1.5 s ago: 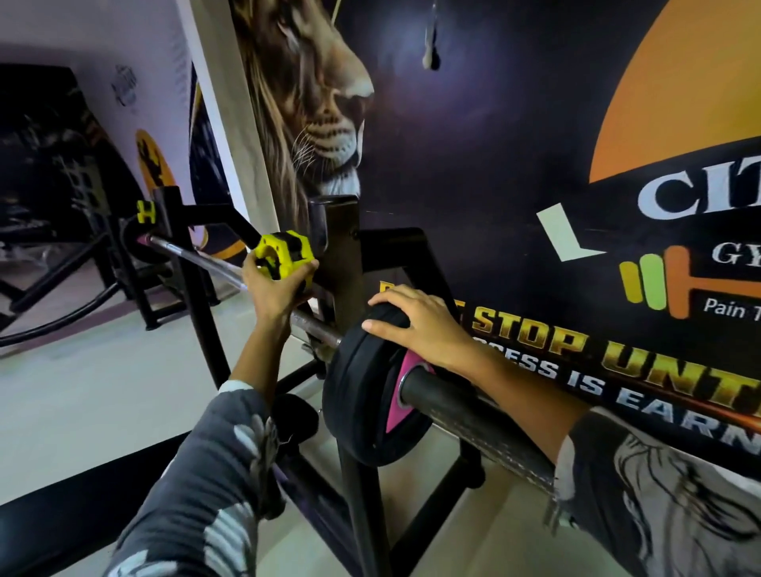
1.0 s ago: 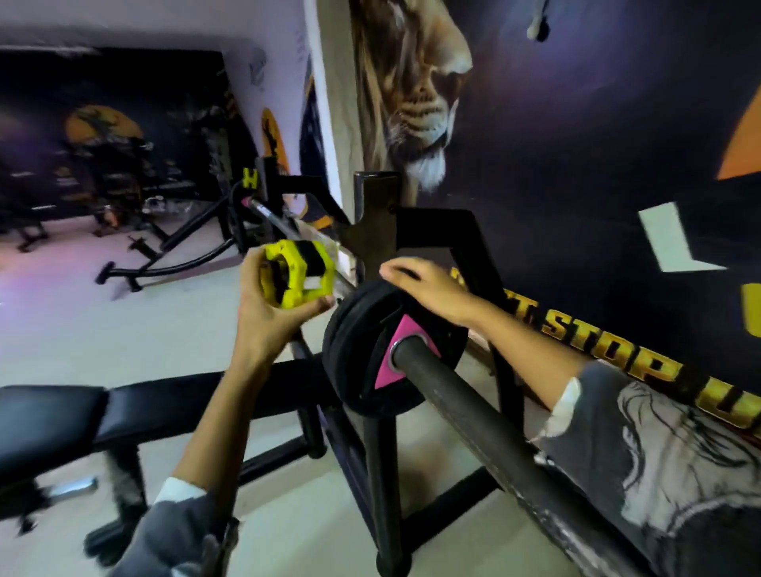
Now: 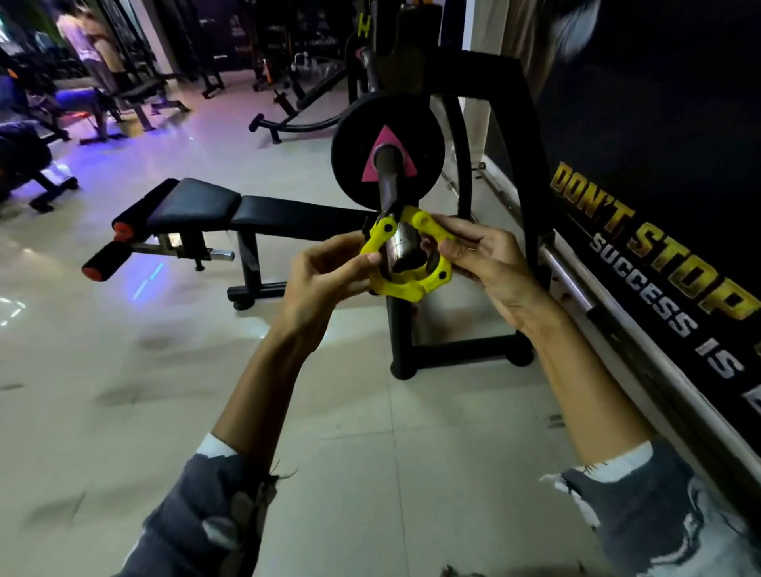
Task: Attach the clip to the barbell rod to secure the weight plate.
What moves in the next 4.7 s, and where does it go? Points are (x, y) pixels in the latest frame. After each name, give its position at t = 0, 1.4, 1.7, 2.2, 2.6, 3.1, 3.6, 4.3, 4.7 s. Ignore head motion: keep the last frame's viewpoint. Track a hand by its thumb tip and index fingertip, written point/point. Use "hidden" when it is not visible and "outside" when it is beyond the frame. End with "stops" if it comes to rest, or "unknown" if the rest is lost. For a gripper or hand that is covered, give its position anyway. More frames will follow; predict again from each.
yellow barbell clip: (407, 253) (395, 157) (390, 161) (388, 157) (388, 160) (390, 158) (390, 158) hidden hidden
left hand: (375, 261)/(382, 242) (409, 120)/(378, 160) (382, 124)/(368, 144) (375, 139)/(375, 164) (372, 145)/(371, 167) (378, 217)/(364, 203) (365, 314)/(353, 296) (34, 489)/(37, 496) outside
right hand: (437, 247)/(430, 214) (419, 178)/(413, 171) (410, 174)/(410, 162) (394, 157)/(411, 96) (396, 156)/(413, 97) (419, 215)/(428, 198) (414, 317)/(412, 301) (69, 472)/(85, 474) outside

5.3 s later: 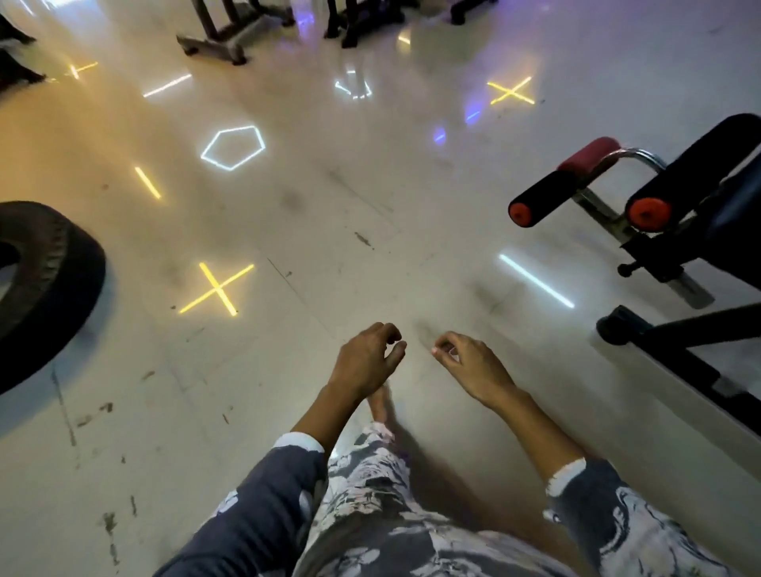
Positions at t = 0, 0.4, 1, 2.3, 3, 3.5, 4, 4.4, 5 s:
left hand: (402, 340)/(398, 338) (419, 156)/(415, 161) (508, 22)/(503, 28) outside outside outside unknown
right hand: (434, 350)/(437, 351) (439, 164)/(441, 172) (520, 37)/(519, 47) outside outside outside outside unknown

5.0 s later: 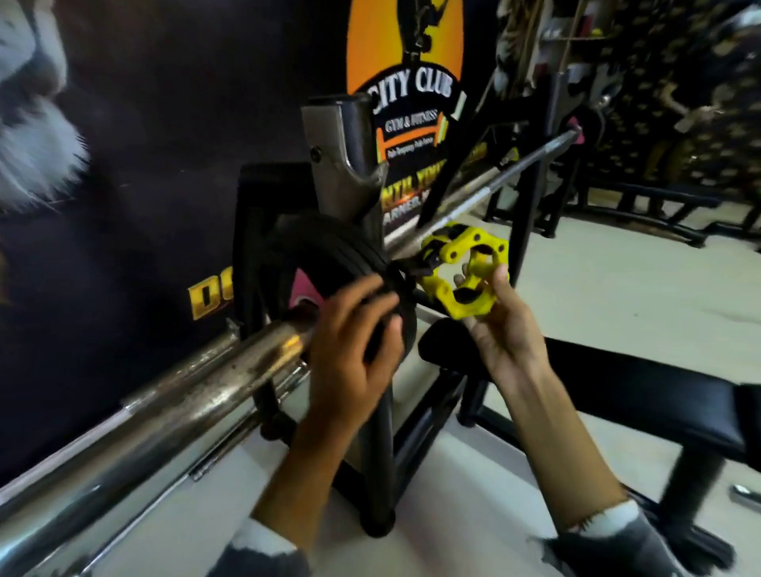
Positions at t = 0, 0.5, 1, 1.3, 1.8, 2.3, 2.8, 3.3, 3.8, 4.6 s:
yellow barbell clip: (464, 271) (453, 492) outside outside outside (128, 439) (267, 328) (263, 332) (265, 330) (272, 328)
left hand: (392, 308)/(389, 291) (441, 536)/(438, 491) outside outside outside (129, 421)/(173, 379) (265, 306)/(276, 276) (278, 312)/(292, 214) (271, 309)/(285, 210) (272, 309)/(284, 213)
right hand: (493, 267)/(467, 265) (505, 506)/(471, 458) outside outside outside (153, 493)/(202, 455) (300, 359)/(308, 336) (301, 337)/(296, 346) (265, 273)/(329, 314) (321, 329)/(325, 342)

